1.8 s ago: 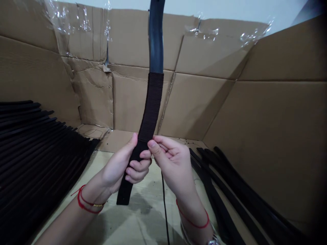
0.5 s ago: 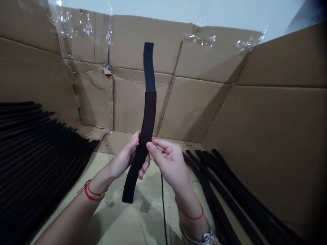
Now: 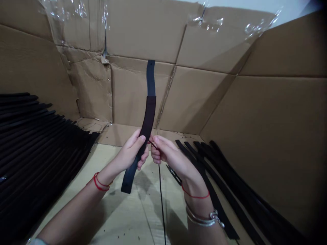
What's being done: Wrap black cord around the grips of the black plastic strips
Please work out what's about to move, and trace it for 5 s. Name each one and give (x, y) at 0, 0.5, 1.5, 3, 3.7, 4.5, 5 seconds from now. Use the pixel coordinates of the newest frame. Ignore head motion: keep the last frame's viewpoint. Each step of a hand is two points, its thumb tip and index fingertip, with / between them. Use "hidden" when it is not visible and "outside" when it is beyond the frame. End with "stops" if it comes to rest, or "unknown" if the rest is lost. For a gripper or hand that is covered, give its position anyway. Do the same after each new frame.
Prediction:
black plastic strip with cord-wrapped grip: (148, 124) (140, 159) (135, 157) (136, 159) (127, 159) stops
bare black plastic strip: (203, 178) (203, 178) (203, 178) (203, 178) (203, 178) (172, 173) (140, 173)
black thread snips: (174, 176) (174, 176) (155, 171) (138, 182) (160, 174) stops
black cord: (160, 187) (144, 217) (139, 215) (139, 216) (135, 212) (133, 217) (134, 221)
left hand: (148, 136)/(149, 137) (140, 168)/(140, 173) (135, 170)/(136, 173) (134, 171)/(134, 175) (128, 166)/(129, 167) stops
right hand: (150, 139)/(151, 148) (139, 174)/(140, 177) (154, 171)/(155, 165) (137, 179)/(137, 192) (164, 171)/(168, 165) (169, 167)/(172, 175) (140, 173)/(147, 172)

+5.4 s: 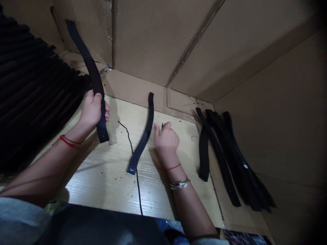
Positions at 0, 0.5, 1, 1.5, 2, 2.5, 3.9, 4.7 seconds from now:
black plastic strip with cord-wrapped grip: (96, 80) (137, 99) (138, 98) (149, 111) (148, 111) (141, 102) (148, 109) (149, 111)
black thread snips: (163, 129) (160, 131) (144, 136) (157, 136) (157, 136) (145, 137) stops
left hand: (102, 97)/(104, 96) (137, 119)/(139, 121) (137, 120)/(139, 123) (145, 130)/(148, 132) (144, 132)/(148, 134) (140, 124)/(141, 127) (141, 141)/(143, 135) (141, 144)/(145, 136)
right hand: (155, 125)/(163, 128) (158, 127)/(157, 127) (145, 137)/(145, 140) (147, 136)/(153, 135) (147, 136)/(154, 136) (142, 138)/(142, 147) (141, 139)/(144, 149) (141, 139)/(144, 149)

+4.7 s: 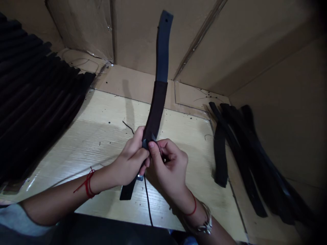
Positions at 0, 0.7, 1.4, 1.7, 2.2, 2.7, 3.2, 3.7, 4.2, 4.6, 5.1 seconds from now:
left hand: (149, 149)/(153, 139) (150, 153)/(152, 145) (149, 150)/(152, 141) (150, 148)/(152, 140) (145, 134)/(149, 127) (145, 134)/(148, 127) (145, 135)/(149, 128) (147, 137)/(150, 130) (146, 134)/(150, 128) (147, 137)/(150, 131) (144, 122)/(146, 128)
right hand: (149, 144)/(153, 155) (152, 144)/(154, 154) (147, 146)/(151, 158) (147, 146)/(152, 157) (147, 148)/(151, 159) (146, 148)/(149, 160) (146, 148)/(151, 160) (147, 147)/(152, 159) (146, 150)/(151, 161) (149, 145)/(152, 158) (148, 148)/(148, 157)

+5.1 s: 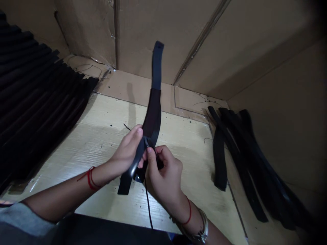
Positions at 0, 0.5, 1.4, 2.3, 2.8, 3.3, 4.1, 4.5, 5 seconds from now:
black plastic strip with cord-wrapped grip: (152, 114) (131, 100) hidden hidden hidden hidden hidden hidden hidden
bare black plastic strip: (156, 134) (156, 134) (156, 134) (156, 134) (156, 134) (156, 134) (141, 141) (142, 153) (119, 143)
black thread snips: (151, 147) (159, 143) (160, 142) (173, 137) (187, 138) (200, 142) stops
black cord: (147, 191) (147, 191) (147, 191) (147, 191) (146, 183) (149, 189) (191, 194) (181, 184) (177, 201)
left hand: (144, 126)/(147, 131) (128, 105)/(130, 113) unknown
right hand: (148, 150)/(149, 159) (157, 139)/(158, 148) (158, 135)/(157, 140) (166, 131)/(165, 136) (186, 136)/(186, 134) (145, 144)/(142, 144) (183, 165)/(176, 164) (178, 134)/(178, 133) (169, 158)/(165, 160)

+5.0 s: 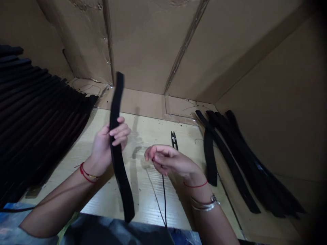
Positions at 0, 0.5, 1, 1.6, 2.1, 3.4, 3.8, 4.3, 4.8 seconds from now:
bare black plastic strip: (115, 146) (89, 125) (94, 170) (144, 173) (134, 171) (133, 166) (135, 172) (149, 208) (129, 174)
black cord: (165, 191) (144, 191) (145, 185) (162, 185) (166, 176) (159, 180) (159, 184) (196, 160) (183, 161)
left hand: (117, 121)/(117, 121) (91, 121)/(98, 121) (108, 159)/(107, 155) (156, 151)/(163, 154) (151, 149)/(156, 155) (147, 145)/(147, 162) (150, 155)/(161, 168) (170, 192)/(172, 204) (154, 149)/(152, 155)
right hand: (155, 155)/(153, 157) (145, 160)/(145, 162) (144, 147)/(144, 148) (160, 137)/(160, 139) (164, 143)/(156, 144) (149, 150)/(151, 154) (149, 153)/(153, 153) (191, 141)/(194, 141) (195, 139)/(188, 151)

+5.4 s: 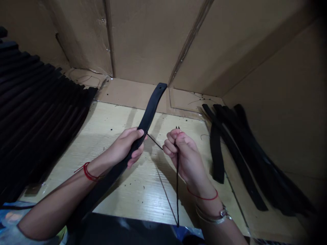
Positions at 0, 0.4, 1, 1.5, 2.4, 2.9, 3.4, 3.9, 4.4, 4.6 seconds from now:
bare black plastic strip: (125, 160) (130, 165) (140, 178) (143, 177) (135, 172) (140, 186) (144, 192) (141, 196) (131, 174) (131, 170)
black cord: (178, 167) (168, 173) (169, 196) (177, 194) (183, 192) (174, 203) (161, 160) (218, 163) (191, 196) (187, 183)
left hand: (145, 130)/(145, 139) (149, 143)/(143, 154) (155, 158)/(150, 175) (153, 161)/(168, 183) (146, 157)/(141, 175) (146, 169)/(141, 196) (159, 169)/(163, 190) (172, 175)/(162, 187) (158, 147)/(155, 154) (154, 141)/(149, 148)
right hand: (178, 129)/(174, 139) (171, 131)/(167, 140) (161, 136)/(157, 150) (158, 139)/(157, 153) (159, 172)/(164, 178) (160, 187)/(150, 181) (161, 149)/(165, 152) (204, 122)/(214, 138) (196, 158)/(202, 180) (173, 146)/(189, 159)

